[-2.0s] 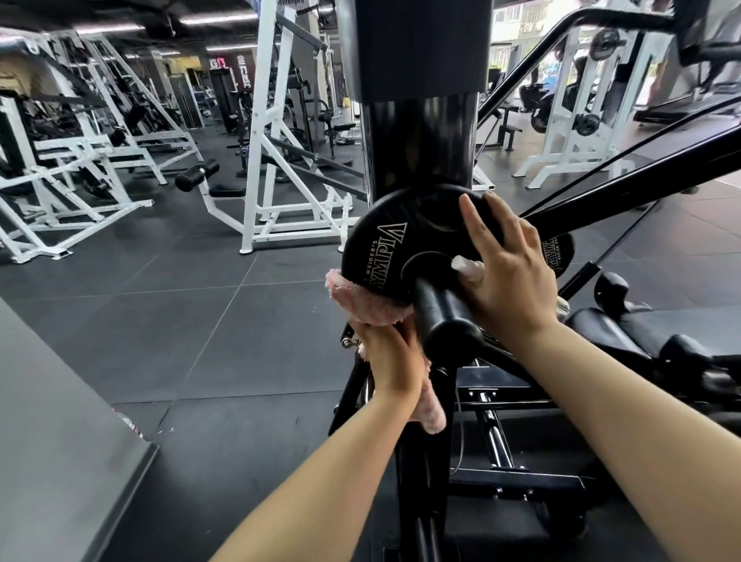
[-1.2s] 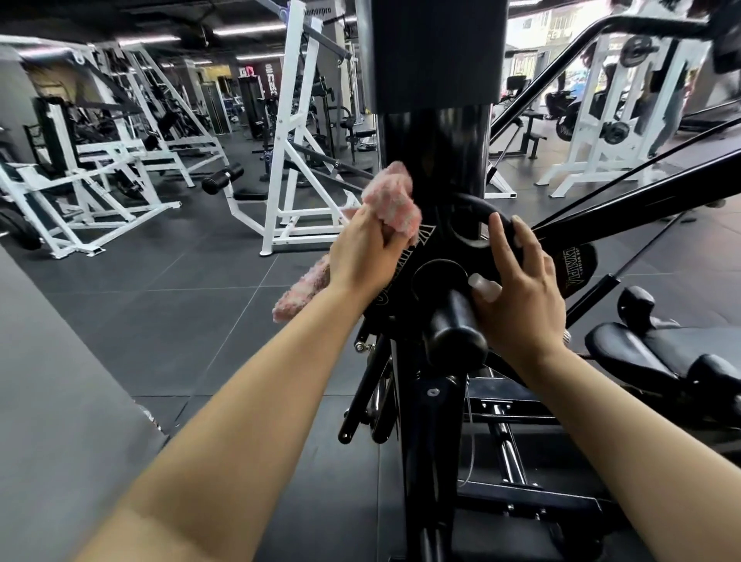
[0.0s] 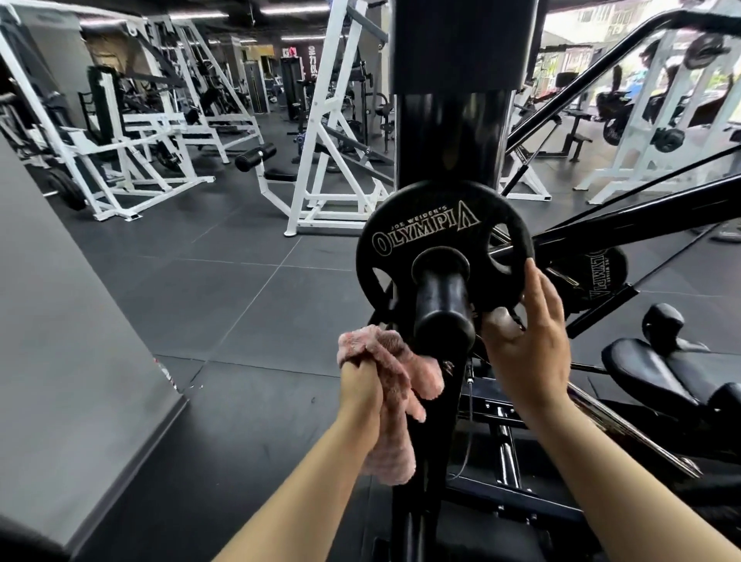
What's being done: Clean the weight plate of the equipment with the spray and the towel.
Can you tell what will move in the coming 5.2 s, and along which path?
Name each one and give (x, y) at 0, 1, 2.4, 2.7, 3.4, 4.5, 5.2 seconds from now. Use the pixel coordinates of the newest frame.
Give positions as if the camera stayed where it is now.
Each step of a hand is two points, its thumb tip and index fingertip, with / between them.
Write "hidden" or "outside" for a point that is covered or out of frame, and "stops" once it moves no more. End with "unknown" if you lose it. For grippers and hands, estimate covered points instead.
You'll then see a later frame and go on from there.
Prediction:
pink and grey striped towel: (394, 388) (209, 339) (299, 152) (339, 153) (417, 138) (457, 142) (453, 141)
clear spray bottle: (507, 327) (252, 357) (326, 169) (362, 162) (423, 154) (421, 148) (420, 125)
left hand: (378, 349)/(405, 344) (200, 306)/(222, 313) (305, 144)/(304, 143) (346, 134)/(351, 134) (426, 125)/(427, 136) (467, 132)/(462, 132) (461, 129)/(458, 134)
right hand: (488, 312)/(529, 263) (255, 312)/(257, 334) (332, 159)/(336, 156) (367, 149)/(373, 149) (435, 146)/(432, 145) (432, 145)/(429, 149) (429, 110)/(425, 119)

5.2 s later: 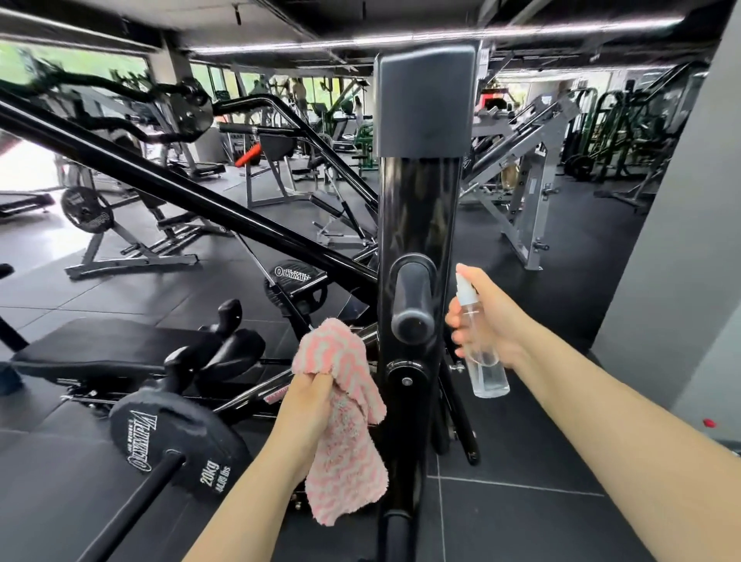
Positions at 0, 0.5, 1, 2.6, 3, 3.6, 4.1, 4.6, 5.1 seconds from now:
pink and grey striped towel: (345, 417) (356, 403) (396, 376) (397, 322) (400, 339) (404, 342) (386, 309) (413, 289) (426, 314)
clear spray bottle: (480, 342) (506, 367) (502, 323) (456, 311) (454, 318) (477, 360) (483, 336) (504, 333) (467, 312)
left hand: (330, 357)/(345, 353) (332, 346)/(344, 336) (375, 304)/(397, 319) unknown
right hand: (450, 269)/(460, 314) (461, 297)/(478, 342) (474, 255)/(473, 295) (423, 285)/(421, 285) (421, 287)/(423, 292) (433, 328)/(417, 306) (425, 311)/(432, 311) (461, 298)/(455, 292) (423, 295)/(406, 285)

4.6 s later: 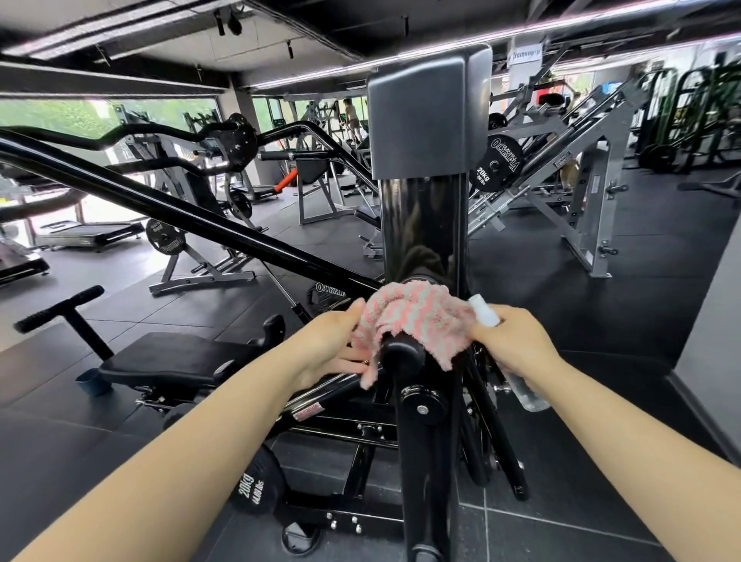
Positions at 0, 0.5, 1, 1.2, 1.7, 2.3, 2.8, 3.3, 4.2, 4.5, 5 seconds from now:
pink and grey striped towel: (411, 315) (423, 344) (427, 331) (427, 345) (410, 357) (403, 357) (406, 358) (394, 353) (418, 241) (424, 309) (428, 324)
clear spray bottle: (514, 365) (465, 343) (455, 329) (467, 354) (468, 380) (460, 357) (459, 361) (452, 354) (538, 242) (541, 320) (457, 337)
left hand: (371, 303)/(382, 326) (425, 293)/(430, 309) (418, 277)/(433, 293) (409, 295)/(421, 321) (401, 348)/(394, 345) (399, 318)/(412, 333) (420, 297)/(417, 309) (409, 281)/(404, 279) (352, 157)/(344, 165) (374, 260)/(334, 265) (425, 281)/(424, 308)
right hand: (465, 325)/(460, 317) (415, 324)/(401, 312) (420, 309)/(407, 303) (417, 333)/(410, 326) (424, 344)/(406, 338) (418, 324)/(405, 329) (415, 313)/(415, 329) (412, 300)/(407, 323) (507, 199)/(513, 196) (492, 276)/(500, 281) (416, 295)/(423, 308)

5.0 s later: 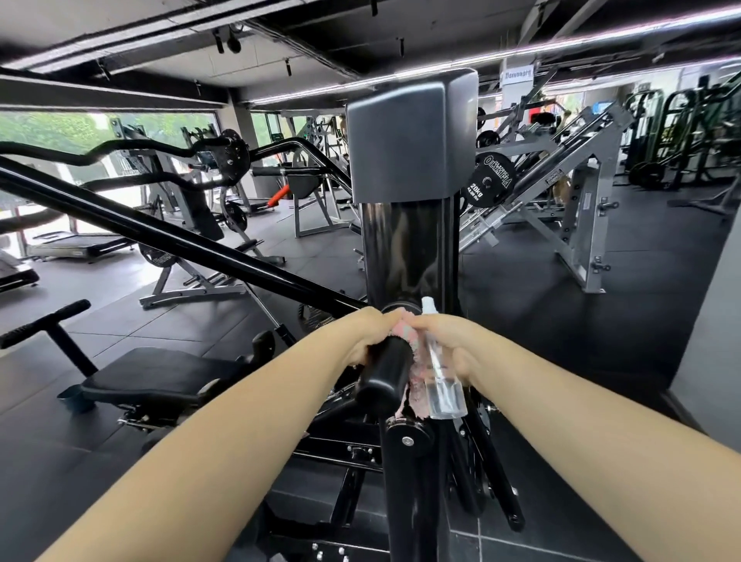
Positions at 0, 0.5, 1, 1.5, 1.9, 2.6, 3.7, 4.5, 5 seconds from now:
pink and grey striped towel: (411, 353) (411, 369) (413, 358) (409, 348) (406, 381) (364, 498) outside outside outside
clear spray bottle: (441, 369) (444, 383) (440, 376) (438, 377) (444, 419) outside outside outside outside
left hand: (407, 309)/(407, 337) (407, 320)/(409, 357) (409, 325)/(405, 346) (398, 324)/(404, 352) (371, 377)/(399, 397) (348, 511)/(366, 515) outside outside outside
right hand: (398, 322)/(405, 337) (394, 332)/(403, 352) (399, 319)/(399, 341) (390, 317)/(397, 340) (392, 360)/(397, 379) (390, 524)/(400, 546) outside outside outside

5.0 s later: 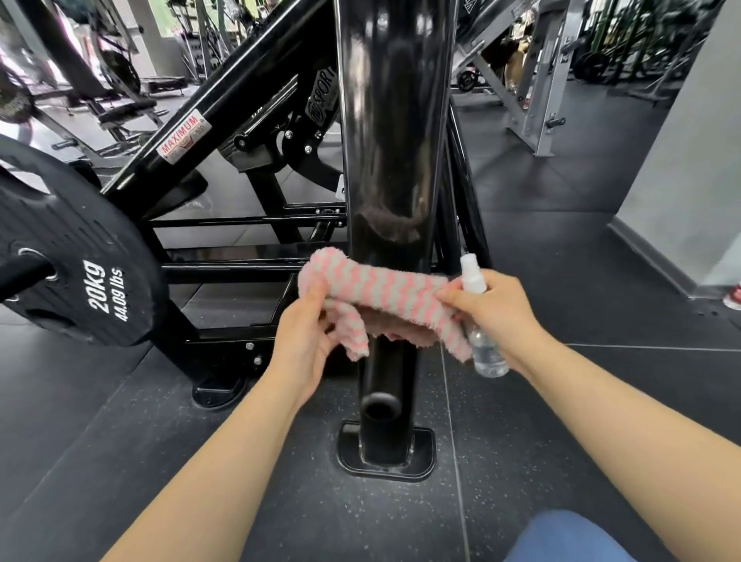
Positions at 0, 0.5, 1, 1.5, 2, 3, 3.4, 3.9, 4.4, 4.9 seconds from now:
pink and grey striped towel: (380, 295) (371, 353) (382, 318) (390, 346) (384, 369) (375, 405) (386, 349) (386, 304) (377, 329) (386, 354)
clear spray bottle: (483, 327) (506, 370) (426, 376) (431, 403) (430, 425) (431, 464) (434, 433) (430, 365) (420, 359) (451, 388)
left hand: (323, 270)/(353, 295) (311, 364)/(309, 375) (405, 336)/(403, 343) (399, 337)/(406, 361) (381, 350)/(402, 366) (369, 416)/(371, 391) (396, 357)/(372, 355) (394, 334)/(392, 330) (389, 324)/(409, 340) (373, 358)/(398, 380)
right hand: (437, 295)/(446, 295) (460, 339)/(458, 333) (392, 357)/(374, 341) (397, 388)/(386, 374) (399, 400)/(387, 360) (409, 427)/(392, 406) (404, 409)/(384, 378) (395, 347)/(389, 344) (384, 342)/(369, 339) (406, 377)/(381, 357)

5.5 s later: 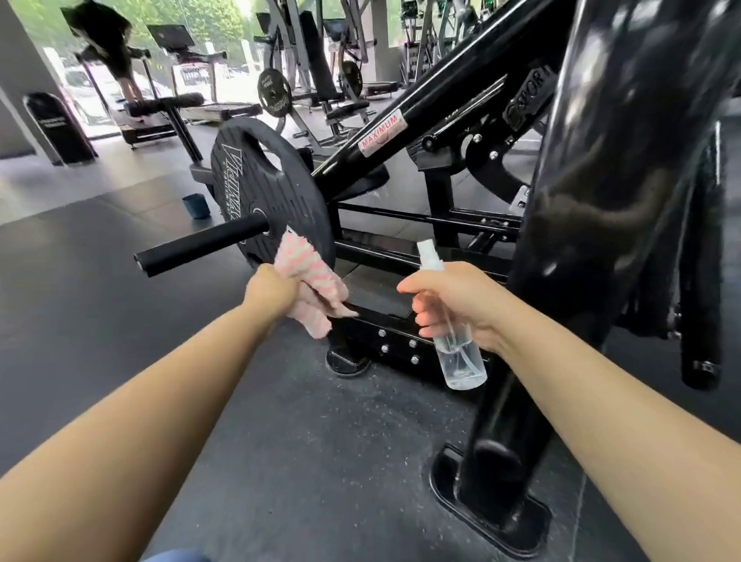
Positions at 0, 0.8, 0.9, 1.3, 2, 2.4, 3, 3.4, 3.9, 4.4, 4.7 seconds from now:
pink and grey striped towel: (310, 280) (218, 261) (220, 265) (222, 264) (215, 258) (108, 216) (146, 228) (198, 107) (279, 132) (244, 143) (218, 163)
clear spray bottle: (452, 327) (241, 252) (240, 243) (249, 246) (256, 249) (238, 248) (180, 287) (267, 248) (295, 268) (287, 268) (282, 261)
large black 20 kg Olympia weight plate: (269, 209) (269, 209) (269, 209) (269, 209) (269, 209) (269, 209) (269, 209) (269, 209) (269, 211) (278, 215) (293, 220)
left hand: (289, 275)/(278, 283) (219, 250)/(215, 238) (219, 251)/(218, 241) (223, 253)/(220, 240) (212, 246)/(212, 246) (108, 186)/(118, 211) (149, 198)/(154, 221) (208, 124)/(211, 112) (279, 140)/(282, 124) (248, 123)/(245, 120) (216, 126)/(214, 138)
right hand: (390, 286)/(397, 286) (243, 191)/(232, 234) (246, 187)/(233, 228) (247, 203)/(237, 232) (253, 209)/(243, 233) (233, 206)/(226, 236) (169, 251)/(163, 275) (274, 195)/(262, 224) (307, 220)/(292, 244) (297, 218)/(284, 244) (288, 209)/(277, 237)

